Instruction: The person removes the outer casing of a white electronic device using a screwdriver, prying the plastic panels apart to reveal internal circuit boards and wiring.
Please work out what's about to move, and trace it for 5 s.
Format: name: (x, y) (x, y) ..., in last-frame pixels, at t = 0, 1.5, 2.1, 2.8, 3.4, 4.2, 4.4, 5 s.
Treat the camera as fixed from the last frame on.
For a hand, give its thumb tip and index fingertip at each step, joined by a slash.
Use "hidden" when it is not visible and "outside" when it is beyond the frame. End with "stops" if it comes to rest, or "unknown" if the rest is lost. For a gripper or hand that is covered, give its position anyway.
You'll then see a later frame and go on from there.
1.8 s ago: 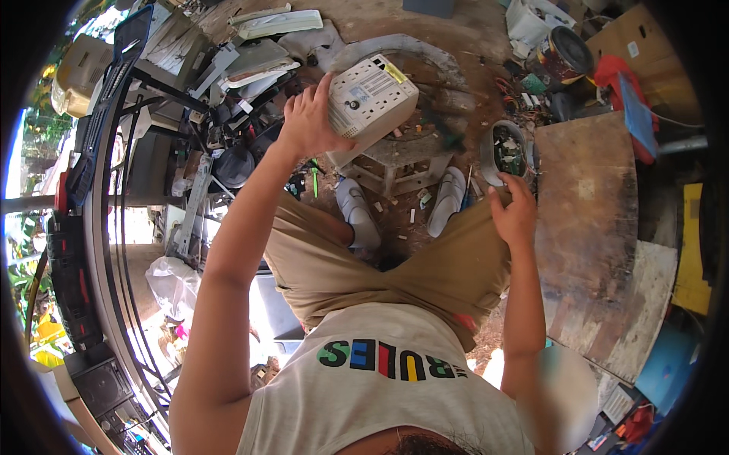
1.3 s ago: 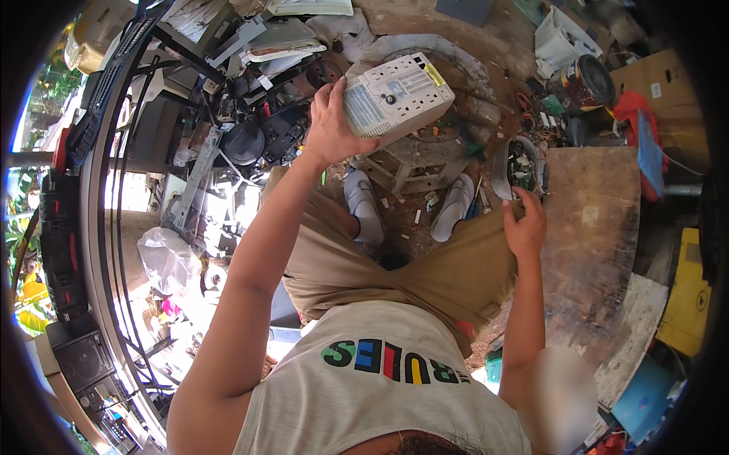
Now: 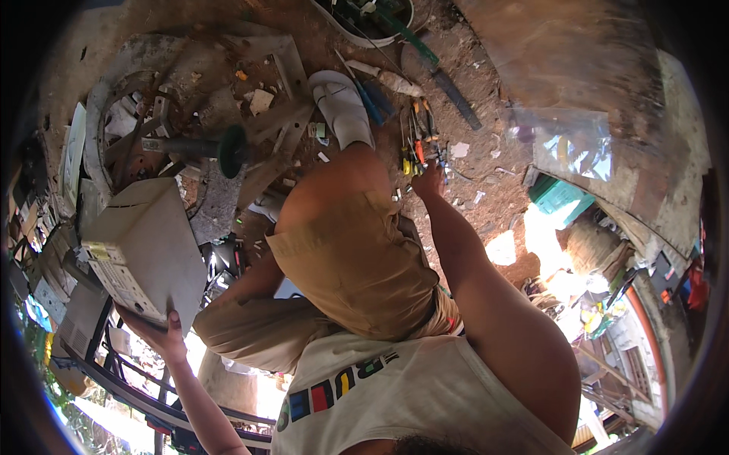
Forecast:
white UPS power unit: (146, 250) (140, 338) (144, 340) (144, 340) (146, 347) (157, 334) stops
orange-handled screwdriver: (418, 146) (116, 372) (114, 344) (118, 345) (112, 334) (114, 333) (116, 356) hidden
left hand: (173, 312)/(114, 302) (195, 281)/(133, 302) (194, 280)/(133, 301) (193, 278)/(132, 301) (193, 292)/(135, 308) (128, 277)/(119, 266) (130, 278)/(124, 268) (132, 274)/(122, 263)
right hand: (420, 176)/(429, 163) (113, 390)/(103, 382) (107, 364)/(99, 353) (118, 363)/(108, 351) (110, 340)/(106, 338) (107, 354)/(88, 335) (118, 375)/(98, 358) (113, 359)/(89, 337)

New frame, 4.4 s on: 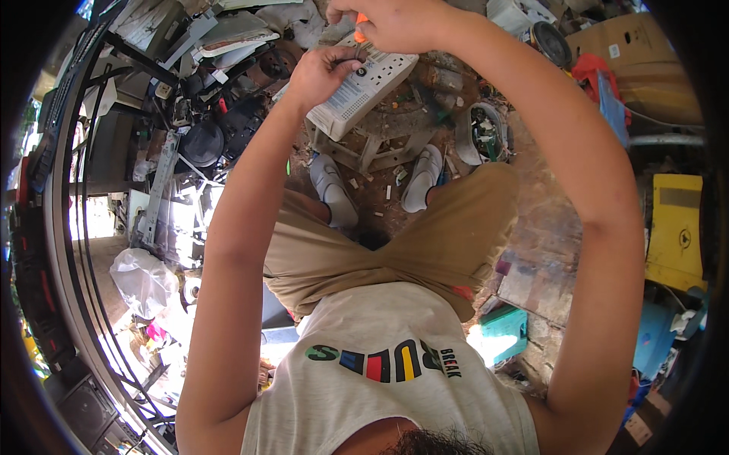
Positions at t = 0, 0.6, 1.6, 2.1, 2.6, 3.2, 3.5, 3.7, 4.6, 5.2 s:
orange-handled screwdriver: (360, 38) hidden (358, 40) (468, 20) (491, 119) (460, 130) (438, 74) (407, 57) (415, 54) (414, 52)
left hand: (361, 66)/(354, 60) (361, 68)/(353, 58) (342, 75)/(348, 63) (293, 31)/(282, 37) (358, 118)/(314, 38) (331, 114)/(323, 49) (319, 117)/(330, 49) (320, 116)/(336, 49) stops
right hand: (342, 29)/(337, 13) (343, 31)/(347, 12) (355, 42)/(346, 27) (493, 24)/(486, 9) (509, 134)/(491, 124) (461, 144)/(453, 129) (419, 86)/(429, 82) (390, 71)/(411, 68) (408, 63)/(416, 69) (408, 61)/(416, 68)

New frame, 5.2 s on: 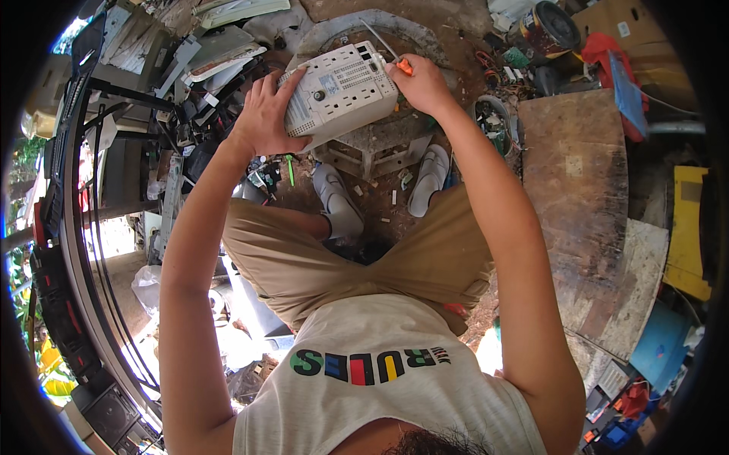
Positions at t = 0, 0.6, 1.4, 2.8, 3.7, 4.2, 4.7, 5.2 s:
white UPS power unit: (338, 93) (347, 94) (365, 101) (362, 93) (341, 95) (332, 99) stops
orange-handled screwdriver: (393, 55) (499, 86) hidden hidden hidden hidden hidden hidden
black and orange pliers: hidden hidden (457, 220) hidden (576, 225) (451, 124) (431, 103) (431, 104)
left hand: (302, 135)/(303, 65) (301, 135)/(302, 64) (329, 104)/(348, 46) (378, 137)/(359, 119) (393, 128)/(391, 123) (386, 154)/(393, 127) stops
right hand: (386, 67)/(399, 72) (488, 92)/(489, 95) (450, 266)/(454, 267) (440, 224)/(440, 225) (585, 232)/(582, 213) (459, 146)/(464, 135) (467, 126)/(455, 105) (468, 127)/(452, 106)

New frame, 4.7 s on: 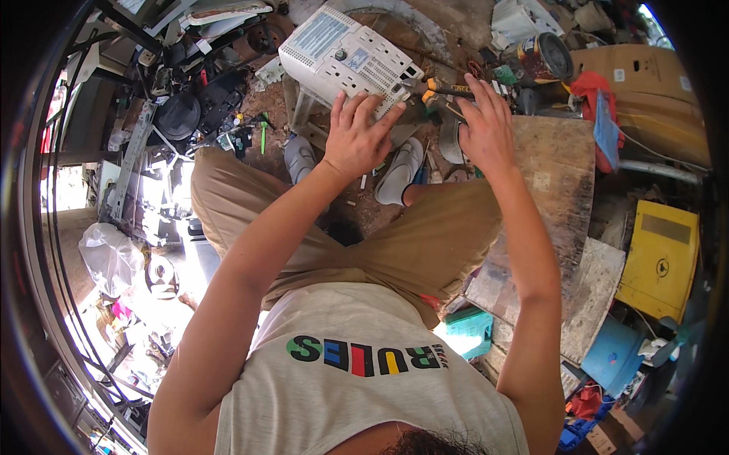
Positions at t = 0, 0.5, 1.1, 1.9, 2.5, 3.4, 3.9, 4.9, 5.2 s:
white UPS power unit: (350, 64) (350, 65) (351, 65) (348, 66) (350, 65) (344, 76) (344, 79) (343, 86) (344, 86)
black and orange pliers: (440, 92) (439, 93) (439, 92) (433, 52) (410, 126) (421, 123) (419, 120) (412, 111) (409, 105)
left hand: (384, 133)/(403, 106) (386, 134)/(404, 107) (388, 134)/(405, 107) (382, 133)/(405, 109) (369, 143)/(383, 119) (368, 112)/(386, 39) (371, 113)/(384, 38) (379, 115)/(366, 38) (379, 113)/(364, 38)
right hand: (468, 121)/(462, 99) (468, 122)/(458, 100) (473, 117)/(460, 98) (461, 44)/(443, 38) (411, 168)/(421, 149) (418, 165)/(429, 147) (411, 159)/(424, 145) (396, 155)/(415, 143) (393, 154)/(411, 138)

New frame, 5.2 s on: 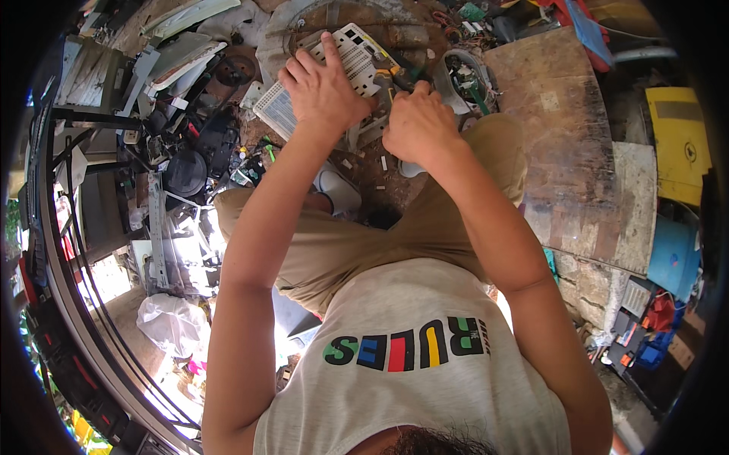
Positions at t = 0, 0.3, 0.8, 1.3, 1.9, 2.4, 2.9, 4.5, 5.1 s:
black and orange pliers: (392, 75) (394, 78) (393, 79) (393, 78) (394, 79) (392, 79) (413, 59) hidden hidden
left hand: (368, 95)/(321, 33) (369, 97)/(322, 34) (371, 95)/(319, 35) (369, 95)/(319, 34) (373, 94)/(322, 35) (372, 94)/(321, 36) (364, 95)/(329, 28) (347, 96)/(343, 23) (355, 95)/(344, 24)
right hand: (397, 127)/(409, 105) (400, 130)/(412, 107) (397, 126)/(410, 106) (395, 125)/(410, 107) (401, 132)/(413, 110) (396, 129)/(408, 111) (453, 80)/(433, 65) (376, 45)/(369, 36) (379, 48)/(382, 37)

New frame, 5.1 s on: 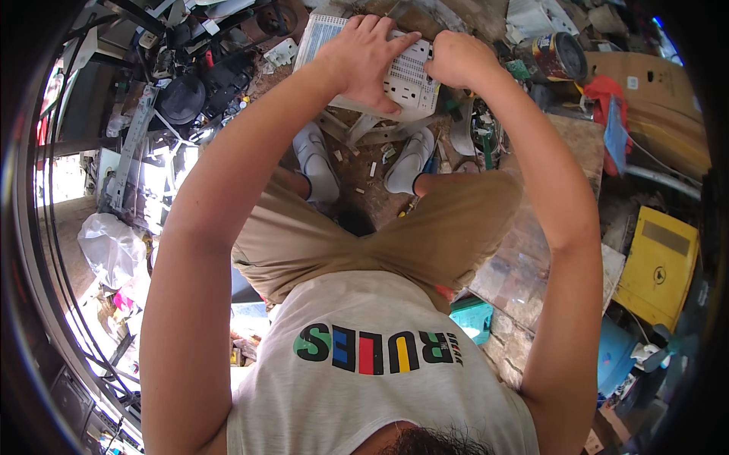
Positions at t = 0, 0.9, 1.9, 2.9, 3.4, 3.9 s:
right hand: (435, 69)/(442, 59) (435, 66)/(442, 56) (432, 66)/(446, 60) (428, 58)/(445, 57) (433, 63)/(448, 60) (434, 51)/(442, 48)

